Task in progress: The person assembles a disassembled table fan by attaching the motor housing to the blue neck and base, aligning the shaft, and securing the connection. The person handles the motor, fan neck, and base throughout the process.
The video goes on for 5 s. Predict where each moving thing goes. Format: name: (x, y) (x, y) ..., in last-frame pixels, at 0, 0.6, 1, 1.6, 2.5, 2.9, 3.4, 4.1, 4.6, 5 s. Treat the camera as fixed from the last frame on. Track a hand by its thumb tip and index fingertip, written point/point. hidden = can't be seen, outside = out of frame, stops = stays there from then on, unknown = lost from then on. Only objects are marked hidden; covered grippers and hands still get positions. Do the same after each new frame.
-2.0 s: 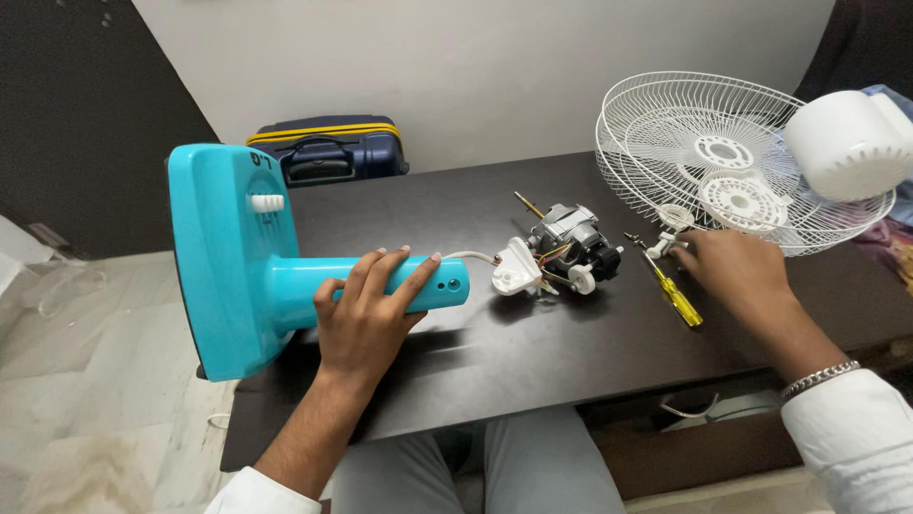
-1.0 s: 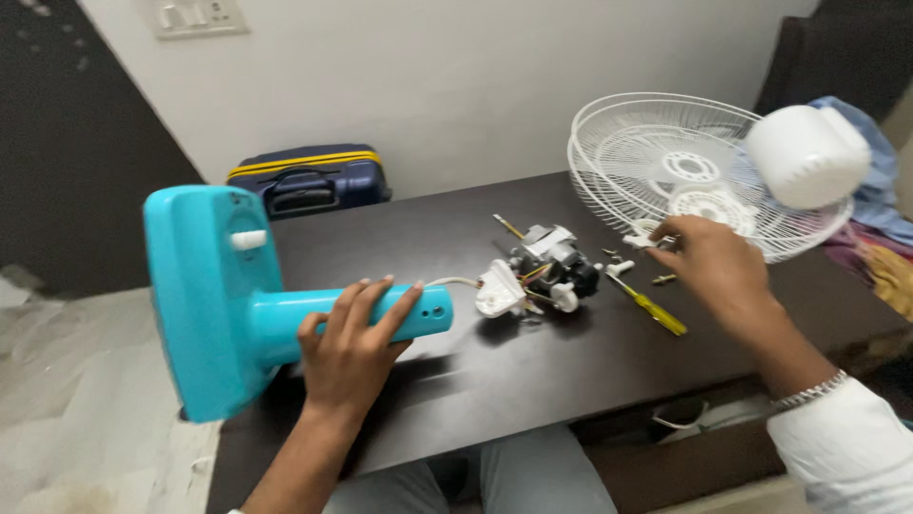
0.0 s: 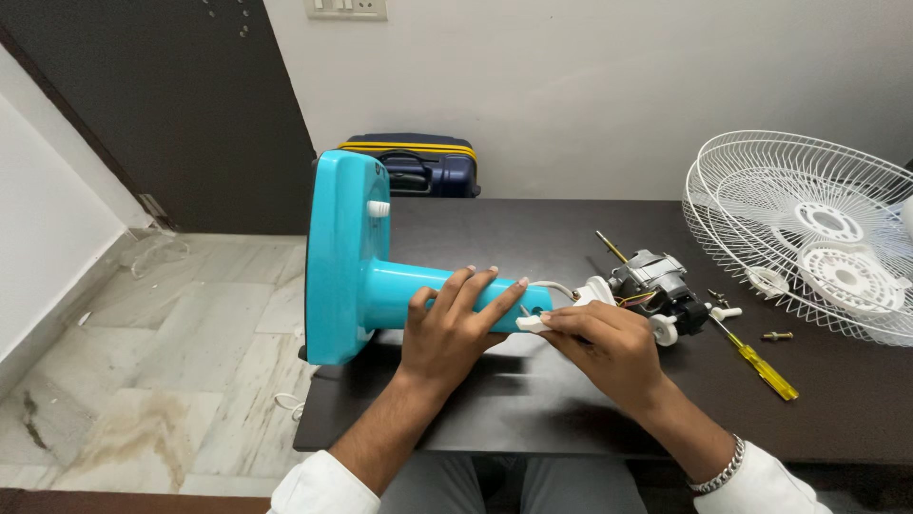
left hand: (507, 321)/(522, 283) (511, 324)/(522, 283) (510, 320)/(522, 280) (509, 318)/(522, 278) (514, 307)/(497, 264) (511, 310)/(501, 264) (511, 312)/(508, 274) (503, 308)/(505, 276) stops
right hand: (542, 333)/(550, 318) (535, 331)/(549, 310) (532, 345)/(532, 312) (546, 364)/(569, 310) (548, 357)/(567, 309) (531, 364)/(568, 312) (534, 337)/(550, 326) (713, 327)/(726, 324) (785, 343)/(791, 327) (772, 327)/(777, 319)

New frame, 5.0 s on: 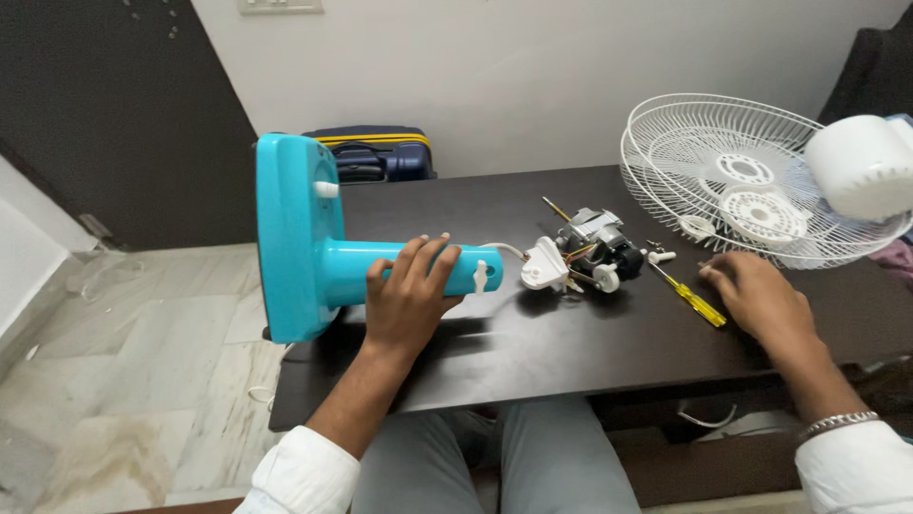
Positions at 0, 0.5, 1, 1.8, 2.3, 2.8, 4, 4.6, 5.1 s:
brass bolt: (705, 264) (582, 284) (513, 307) (527, 308) (528, 305) (517, 311) (477, 316) (477, 323) (478, 325)
right hand: (706, 271)/(711, 264) (583, 293)/(576, 300) (526, 315)/(529, 321) (544, 298)/(542, 312) (529, 318)/(540, 313) (526, 320)/(533, 325) (487, 325)/(498, 323) (486, 333)/(501, 326) (490, 324)/(499, 329)

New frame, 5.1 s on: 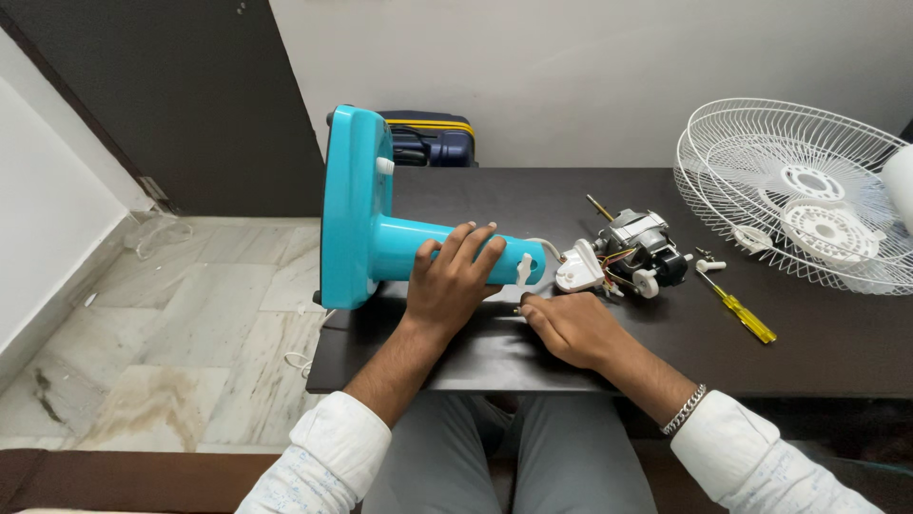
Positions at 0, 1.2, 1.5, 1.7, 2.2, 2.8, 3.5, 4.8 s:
brass bolt: (519, 308) (524, 307) (523, 307) (522, 305) (522, 301) (532, 297) (643, 325) (690, 228)
right hand: (524, 312)/(533, 318) (518, 319)/(538, 317) (514, 327)/(541, 319) (516, 314)/(534, 315) (516, 310)/(536, 311) (512, 321)/(542, 301) (637, 335)/(629, 321) (642, 236)/(680, 221)

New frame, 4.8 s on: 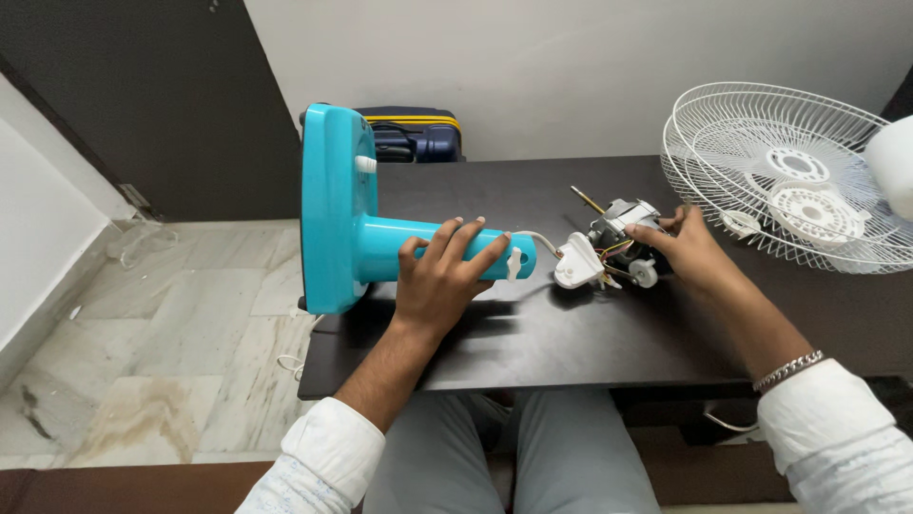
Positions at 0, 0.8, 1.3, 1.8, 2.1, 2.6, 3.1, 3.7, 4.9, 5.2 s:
fan motor with shaft and white bracket: (628, 237) (622, 241) (617, 241) (623, 227) (626, 229) (621, 232) (620, 234) (609, 238) stops
brass bolt: (679, 218) (668, 207) (669, 207) (685, 225) (684, 228) (677, 232) (678, 236) (667, 236) stops
left hand: (491, 269)/(502, 238) (494, 271)/(503, 240) (492, 264)/(502, 237) (499, 264)/(499, 230) (499, 252)/(502, 223) (497, 247)/(508, 223) (494, 250)/(506, 221) (491, 265)/(507, 223) (511, 269)/(507, 224) (507, 276)/(509, 231)
right hand: (632, 228)/(669, 212) (635, 207)/(673, 213) (617, 225)/(662, 216) (638, 218)/(668, 216) (636, 228)/(657, 221) (630, 233)/(648, 226) (629, 233)/(648, 228) (610, 246)/(644, 237) (614, 243)/(639, 238) (617, 244)/(635, 236)

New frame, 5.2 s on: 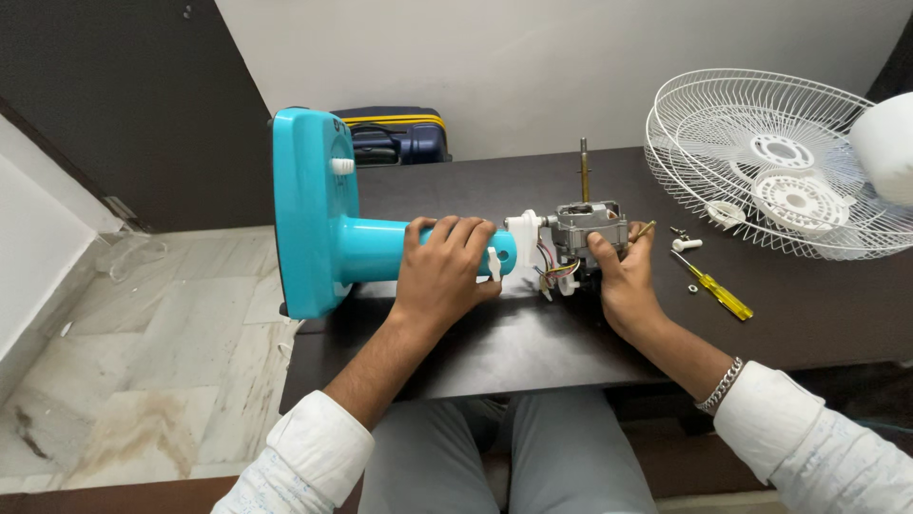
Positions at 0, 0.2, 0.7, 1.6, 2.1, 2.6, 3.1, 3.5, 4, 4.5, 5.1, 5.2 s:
brass bolt: (643, 230) (643, 230) (632, 231) (625, 233) (637, 233) (531, 250) (497, 255) stops
left hand: (489, 276)/(488, 231) (490, 279)/(487, 231) (486, 290)/(481, 231) (485, 278)/(478, 226) (483, 263)/(476, 221) (485, 263)/(475, 223) (490, 256)/(473, 222) (484, 260)/(475, 225) (479, 252)/(474, 228) (480, 260)/(474, 226) stops
right hand: (598, 239)/(617, 230) (596, 238)/(616, 230) (585, 240)/(614, 241) (591, 239)/(613, 242) (604, 241)/(626, 235) (539, 263)/(541, 244) (503, 267)/(511, 260) (492, 256)/(501, 248) (497, 258)/(487, 240) (494, 260)/(501, 255) (569, 269)/(573, 255) (595, 286)/(604, 273)

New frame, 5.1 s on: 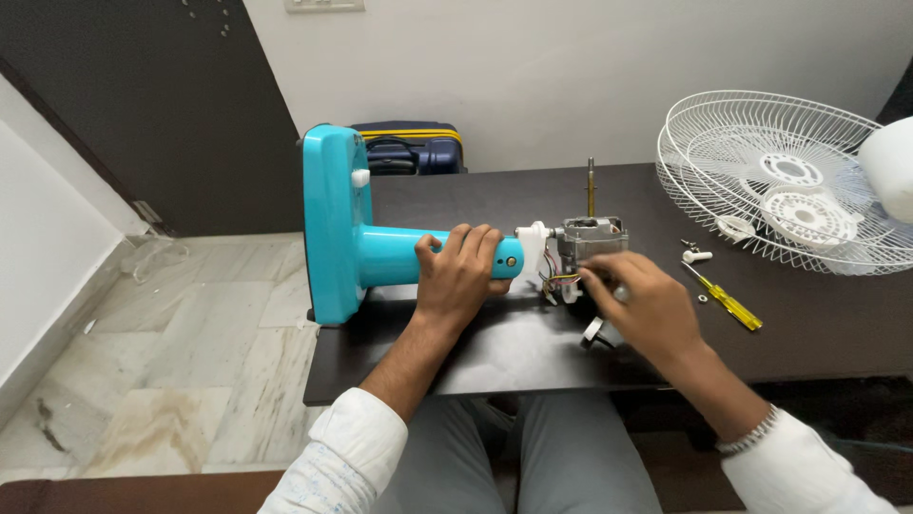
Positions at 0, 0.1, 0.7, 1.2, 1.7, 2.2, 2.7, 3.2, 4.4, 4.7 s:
white wing knob screw: (593, 331) (593, 331) (596, 333) (531, 298) (507, 332) hidden hidden hidden hidden hidden
left hand: (501, 266)/(494, 237) (500, 269)/(493, 237) (503, 275)/(496, 239) (501, 278)/(494, 239) (503, 270)/(493, 240) (505, 274)/(496, 239) (504, 277)/(498, 240) (505, 288)/(502, 239) stops
right hand: (584, 277)/(589, 264) (609, 295)/(618, 283) (589, 341)/(590, 322) (539, 305)/(549, 296) (514, 328)/(507, 324) (448, 363)/(447, 327) (448, 360)/(442, 354) (527, 333)/(515, 324) (505, 281)/(503, 249) (504, 282)/(501, 250)

